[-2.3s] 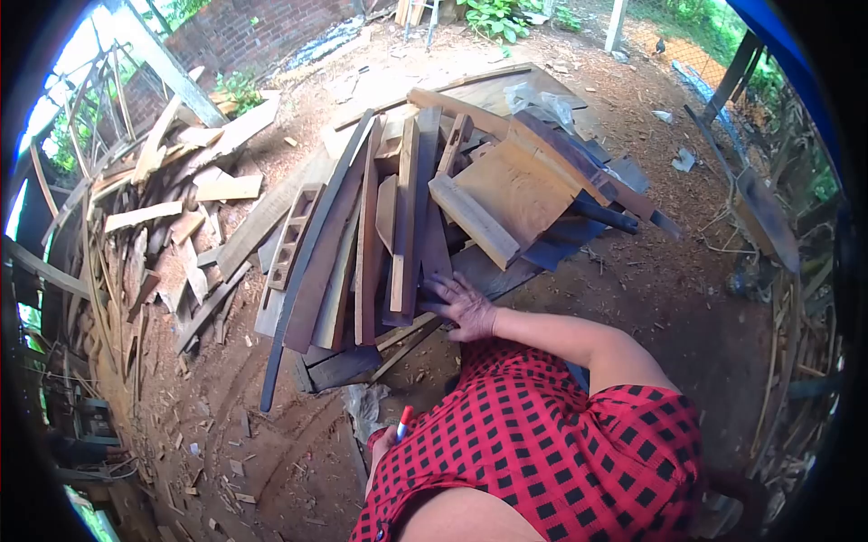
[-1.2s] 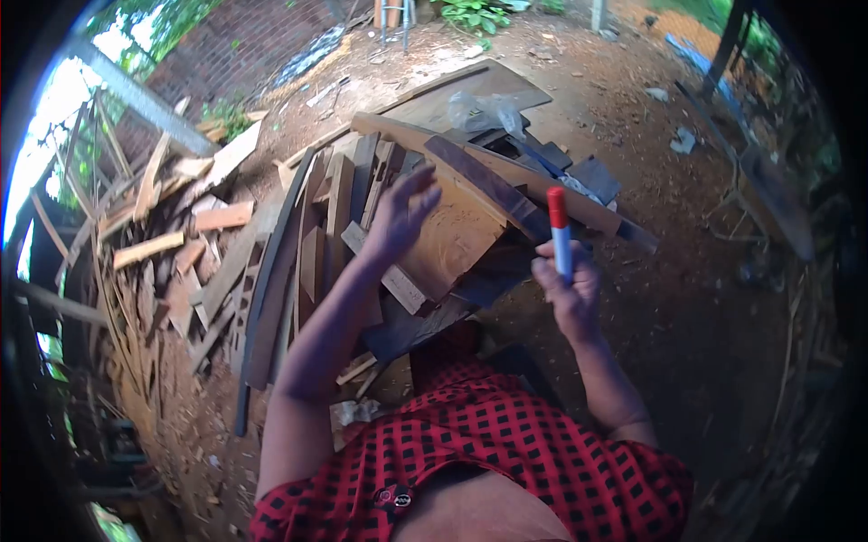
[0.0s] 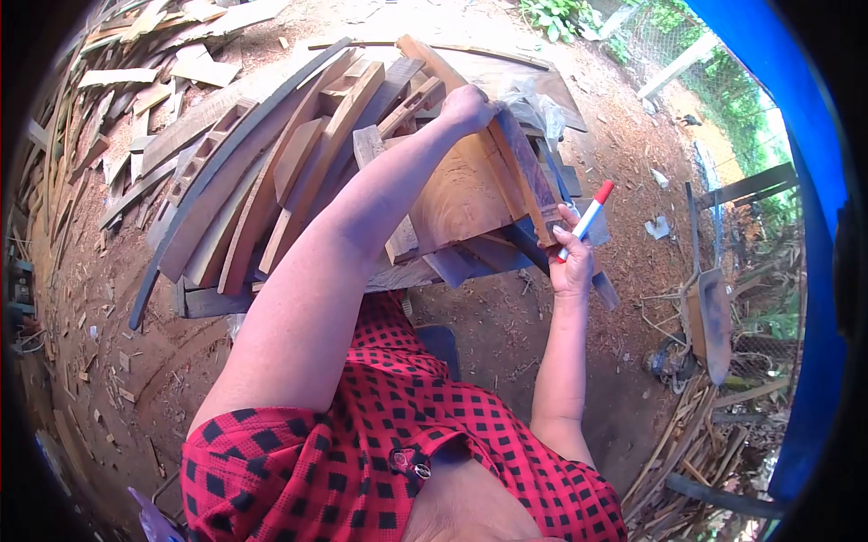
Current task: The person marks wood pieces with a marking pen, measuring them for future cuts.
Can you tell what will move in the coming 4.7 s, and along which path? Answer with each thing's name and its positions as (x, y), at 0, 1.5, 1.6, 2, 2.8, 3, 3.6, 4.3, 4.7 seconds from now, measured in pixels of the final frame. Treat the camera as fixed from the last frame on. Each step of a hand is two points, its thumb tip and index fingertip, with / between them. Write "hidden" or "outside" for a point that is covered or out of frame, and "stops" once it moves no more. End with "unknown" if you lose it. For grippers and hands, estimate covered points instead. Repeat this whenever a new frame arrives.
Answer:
white marker pen with red end: (585, 224) (610, 224) (615, 231) (594, 234) (603, 262) (603, 268) (627, 300) (532, 270) (523, 264)
red marker cap: (604, 192) (622, 196) (629, 201) (604, 190) (594, 214) (568, 212) (489, 165) hidden hidden
short dark brown wood piece: (526, 171) (531, 172) (530, 174) (530, 175) (517, 169) (517, 169) (517, 169) (498, 170) (495, 168)
left hand: (503, 109)/(481, 113) (507, 112)/(490, 112) (509, 113)/(491, 113) (507, 110)/(501, 102) (581, 185)/(586, 172) (561, 201)/(575, 191) (481, 147)/(489, 161) (483, 177)/(523, 164) (482, 178)/(521, 163)
right hand: (557, 233)/(561, 209) (584, 225)/(594, 213) (585, 234)/(592, 220) (596, 237)/(586, 221) (601, 362)/(609, 237) (600, 291)/(613, 236) (610, 269)/(617, 255) (517, 252)/(528, 240) (511, 246)/(523, 233)

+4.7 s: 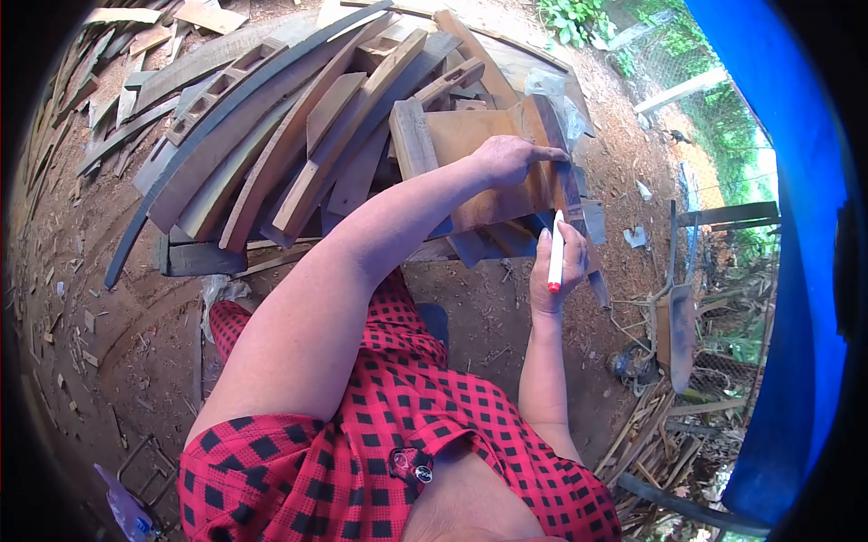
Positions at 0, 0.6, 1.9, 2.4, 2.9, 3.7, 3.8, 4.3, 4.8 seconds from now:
white marker pen with red end: (556, 252) (548, 249) (588, 274) (590, 247) (593, 243) (615, 208) (616, 208) (639, 201) (627, 190)
short dark brown wood piece: (556, 160) (553, 157) (564, 170) (571, 175) (580, 171) (598, 206) stops
left hand: (522, 165)/(561, 159) (523, 165)/(561, 157) (532, 163)/(566, 155) (474, 122)/(490, 109) (433, 149)/(445, 143) (538, 206)/(549, 169) (542, 206)/(547, 169) stops
right hand: (545, 234)/(561, 223) (540, 229)/(555, 219) (577, 246)/(592, 240) (560, 237)/(596, 219) (571, 229)/(595, 217) (588, 220)/(603, 184) (591, 218)/(603, 183) (633, 190)/(621, 197) (619, 180)/(612, 187)

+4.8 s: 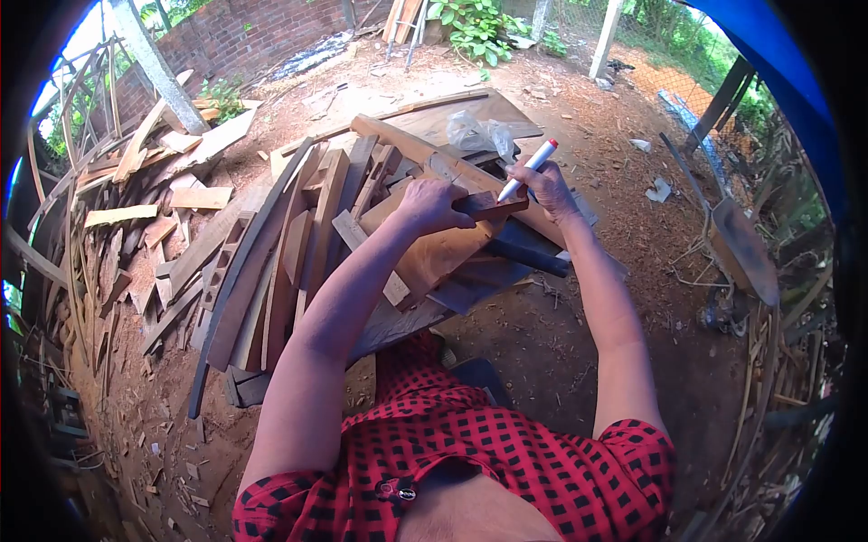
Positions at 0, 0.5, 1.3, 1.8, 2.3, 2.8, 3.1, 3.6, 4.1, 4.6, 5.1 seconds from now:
white marker pen with red end: (528, 169) (527, 172) (527, 165) (525, 166) (525, 166) (560, 166) (555, 177) (531, 182) (531, 190) (533, 194) (525, 191)
short dark brown wood piece: (472, 206) (473, 207) (474, 205) (473, 204) (474, 205) (473, 203) (460, 216) (451, 230) (462, 223) stops
left hand: (472, 228)/(462, 203) (470, 228)/(460, 203) (471, 227)/(461, 202) (470, 227)/(461, 202) (470, 229)/(461, 202) (473, 226)/(463, 197) (483, 210)/(473, 208) (464, 229)/(452, 222) (462, 247)/(450, 216) (457, 243)/(445, 220) (457, 242)/(445, 221)
right hand: (511, 168)/(515, 177) (509, 170)/(513, 179) (509, 163)/(513, 172) (505, 165)/(510, 173) (505, 167)/(509, 175) (544, 158)/(536, 158) (532, 175)/(533, 157) (503, 178)/(512, 172) (506, 188)/(509, 179) (509, 193)/(511, 193) (500, 193)/(501, 189)

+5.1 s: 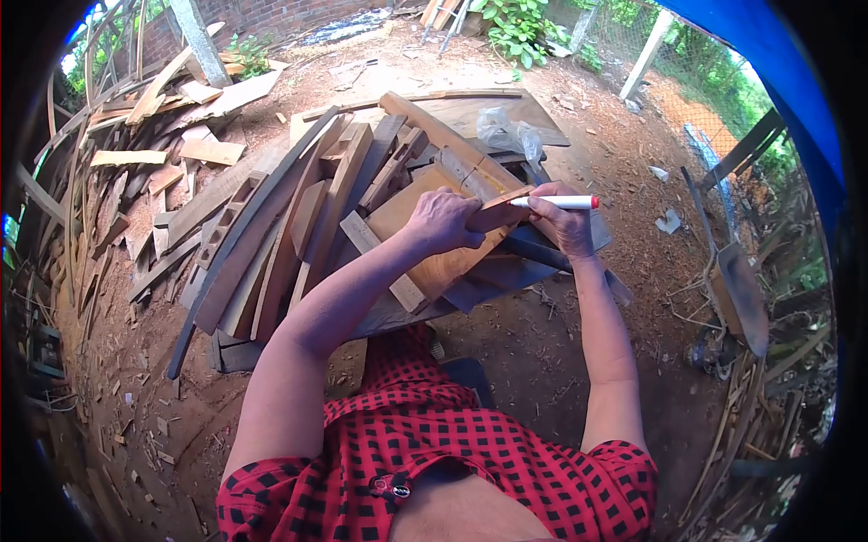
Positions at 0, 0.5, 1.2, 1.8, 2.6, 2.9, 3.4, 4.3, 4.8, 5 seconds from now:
white marker pen with red end: (557, 202) (555, 202) (556, 200) (559, 201) (559, 207) (585, 208) (598, 218) (536, 261) (526, 284) (511, 302)
red marker cap: hidden hidden hidden hidden hidden hidden hidden hidden (415, 240) (429, 254)
short dark brown wood piece: (481, 217) (483, 215) (480, 215) (481, 216) (481, 215) (486, 219) (483, 214) (458, 230) (417, 226) (417, 226)
left hand: (477, 240)/(468, 216) (477, 239)/(468, 215) (476, 238)/(468, 216) (476, 238)/(470, 217) (478, 237)/(469, 216) (477, 241)/(472, 213) (473, 237)/(470, 208) (435, 245)/(440, 210) (421, 224)/(432, 210) (426, 232)/(442, 228)
right hand: (533, 200)/(534, 195) (531, 204)/(531, 203) (534, 199)/(534, 198) (537, 203)/(538, 205) (536, 212)/(536, 211) (564, 210)/(564, 207) (581, 204)/(578, 195) (505, 262)/(528, 235) (504, 272)/(519, 247) (493, 289)/(498, 275)

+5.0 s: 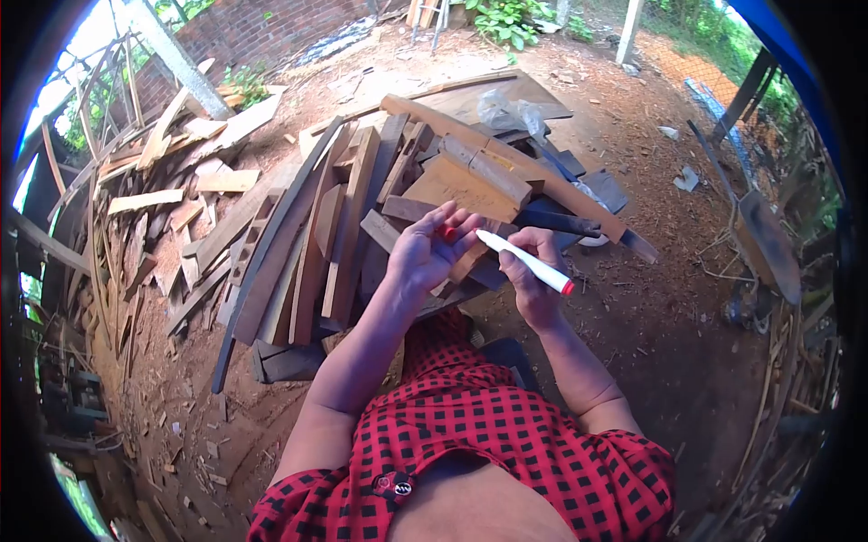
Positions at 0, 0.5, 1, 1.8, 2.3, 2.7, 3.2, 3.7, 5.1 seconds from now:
white marker pen with red end: (526, 262) (501, 262) (515, 280) (527, 227) (441, 233) (395, 256) (409, 251) (379, 174) (489, 118)
red marker cap: (446, 233) (458, 241) (465, 264) (481, 214) (394, 227) (352, 249) (366, 235) (365, 173) hidden
left hand: (439, 212)/(454, 207) (444, 219)/(465, 212) (456, 249)/(470, 260) unknown
right hand: (506, 251)/(510, 238) (478, 259)/(486, 252) (483, 275)/(493, 268) (512, 217)/(515, 210) (421, 227)/(426, 216) (377, 260)/(380, 240) (389, 249)/(386, 227) (344, 225)/(346, 208) (473, 122)/(484, 107)

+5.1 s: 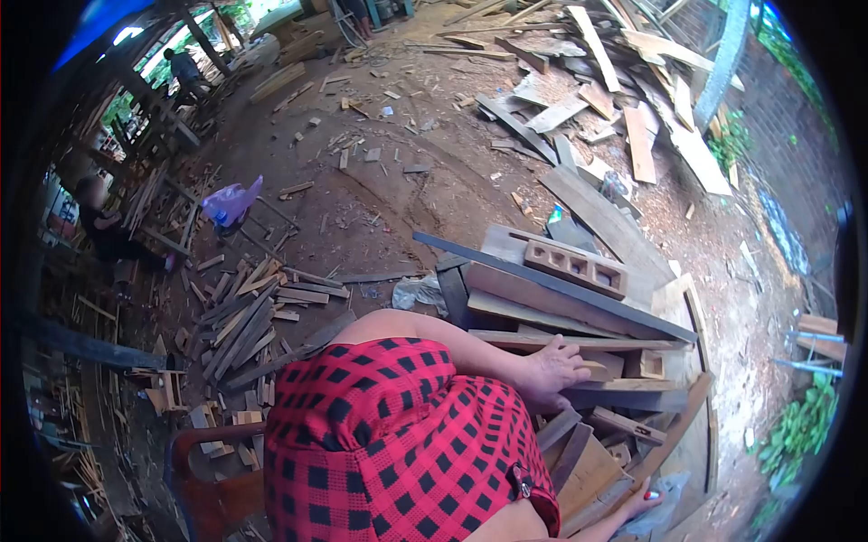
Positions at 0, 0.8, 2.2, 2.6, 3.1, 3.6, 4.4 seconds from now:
white marker pen with red end: (651, 495) (691, 481) (685, 518) (687, 518) (667, 527) (678, 487) hidden
red marker cap: hidden hidden (695, 500) (700, 500) (682, 508) (679, 480) hidden
clear plastic bag: (656, 507) (656, 507) (701, 480) (709, 480) (703, 491) (688, 498) (678, 505)
left hand: (561, 409)/(580, 377) (589, 436)/(615, 418) (666, 458)/(679, 438) (689, 479)/(698, 464) (681, 487)/(685, 475) (685, 475)/(687, 469) (591, 437)/(626, 428)
right hand: (652, 481)/(664, 490) (694, 463)/(700, 483) (689, 507)/(693, 505) (692, 511)/(694, 510) (675, 519)/(677, 515) (679, 489)/(683, 487) (567, 532)/(578, 535)

